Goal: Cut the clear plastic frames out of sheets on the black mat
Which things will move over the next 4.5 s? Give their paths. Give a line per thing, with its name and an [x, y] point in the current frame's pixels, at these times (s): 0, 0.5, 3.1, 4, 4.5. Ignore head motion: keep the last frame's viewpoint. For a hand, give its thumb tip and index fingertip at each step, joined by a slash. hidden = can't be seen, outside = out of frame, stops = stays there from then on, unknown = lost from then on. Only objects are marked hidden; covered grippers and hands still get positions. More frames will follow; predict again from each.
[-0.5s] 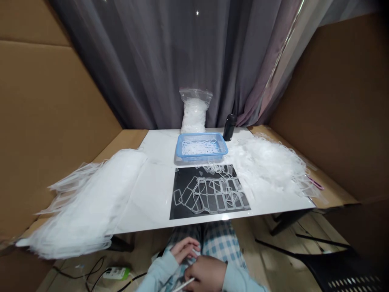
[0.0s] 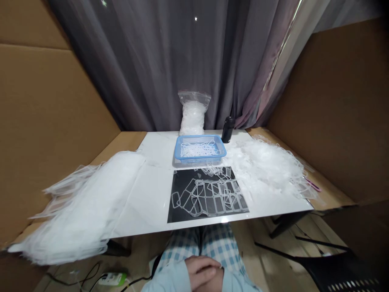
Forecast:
white craft knife: hidden hidden [234, 196] [232, 203] [230, 213]
clear plastic frame sheet: [218, 198] [218, 198] [214, 191] [214, 188] [213, 187]
left hand: [217, 274]/[224, 269] [136, 194]/[145, 186] [215, 213]/[216, 201] [216, 211]/[216, 201] unknown

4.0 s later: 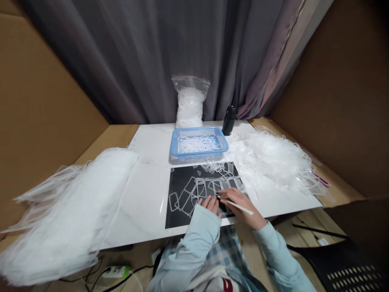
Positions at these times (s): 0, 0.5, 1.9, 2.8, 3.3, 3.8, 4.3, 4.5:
white craft knife: [237, 206] [234, 215] [229, 196] [230, 196] [230, 195] [231, 199] [234, 215] [238, 213]
right hand: [223, 200]/[220, 202] [221, 204]/[214, 199] [219, 193]/[219, 198] [220, 194]/[219, 199] [219, 193]/[218, 198] [220, 196]/[218, 199] [221, 204]/[214, 200] [225, 199]/[217, 194]

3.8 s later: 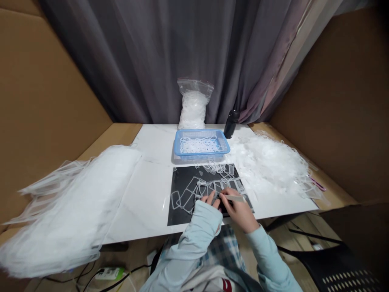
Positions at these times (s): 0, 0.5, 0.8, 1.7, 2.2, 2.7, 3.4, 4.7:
white craft knife: [233, 198] [235, 214] [239, 212] [233, 201] [230, 200] [228, 201] [229, 217] [231, 198]
left hand: [218, 209]/[219, 201] [216, 206]/[216, 203] [216, 206]/[216, 205] [209, 211]/[213, 203] [210, 213]/[214, 204] [210, 213]/[214, 205] [209, 211]/[212, 205] [209, 214]/[217, 207]
right hand: [222, 195]/[219, 198] [223, 204]/[215, 199] [227, 199]/[218, 193] [221, 201]/[217, 203] [220, 198]/[216, 201] [217, 199]/[215, 202] [218, 208]/[211, 205] [221, 202]/[216, 201]

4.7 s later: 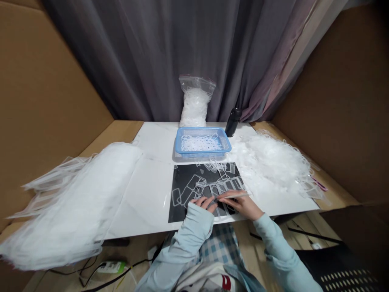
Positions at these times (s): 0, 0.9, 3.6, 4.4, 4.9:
white craft knife: [232, 196] [233, 195] [236, 199] [257, 188] [249, 195]
right hand: [222, 201]/[217, 199] [222, 200]/[217, 198] [222, 199]/[219, 199] [242, 176]/[234, 171] [232, 193]/[227, 193]

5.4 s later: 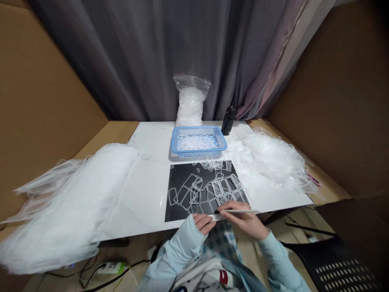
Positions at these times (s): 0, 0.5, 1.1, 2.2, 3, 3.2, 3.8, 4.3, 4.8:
white craft knife: [239, 211] [226, 206] [236, 214] [233, 210] [232, 224] [230, 239] [277, 186] [248, 213] [242, 217]
left hand: [208, 225]/[217, 222] [205, 224]/[213, 216] [204, 220]/[212, 212] [201, 220]/[210, 211] [203, 220]/[209, 211] [204, 220]/[209, 211] [204, 219]/[209, 210] [207, 221]/[218, 212] [208, 220]/[217, 212]
right hand: [222, 212]/[218, 212] [213, 203]/[208, 201] [218, 213]/[213, 212] [218, 209]/[214, 210] [216, 218]/[211, 216] [215, 221]/[208, 215] [263, 171]/[261, 163] [228, 210]/[223, 208] [225, 214]/[220, 214]

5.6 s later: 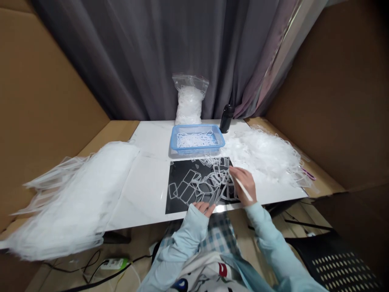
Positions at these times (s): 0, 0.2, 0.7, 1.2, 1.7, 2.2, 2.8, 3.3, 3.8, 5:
white craft knife: [243, 187] [242, 171] [250, 182] [230, 189] [224, 201] [261, 167] [233, 188] [232, 195] [241, 177] [242, 203]
right hand: [232, 177]/[226, 170] [233, 164]/[230, 162] [233, 178]/[230, 179] [217, 188]/[214, 188] [214, 192]/[208, 188] [247, 159]/[244, 156] [220, 189]/[217, 190] [218, 194]/[214, 194] [230, 169]/[224, 163] [224, 197]/[220, 196]

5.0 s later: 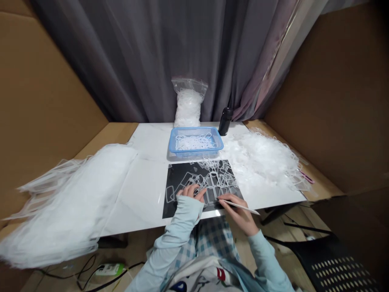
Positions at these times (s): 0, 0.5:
white craft knife: [241, 207] [234, 210]
left hand: [200, 195]/[206, 189] [200, 211]/[209, 205]
right hand: [222, 201]/[218, 200] [216, 207]/[212, 204]

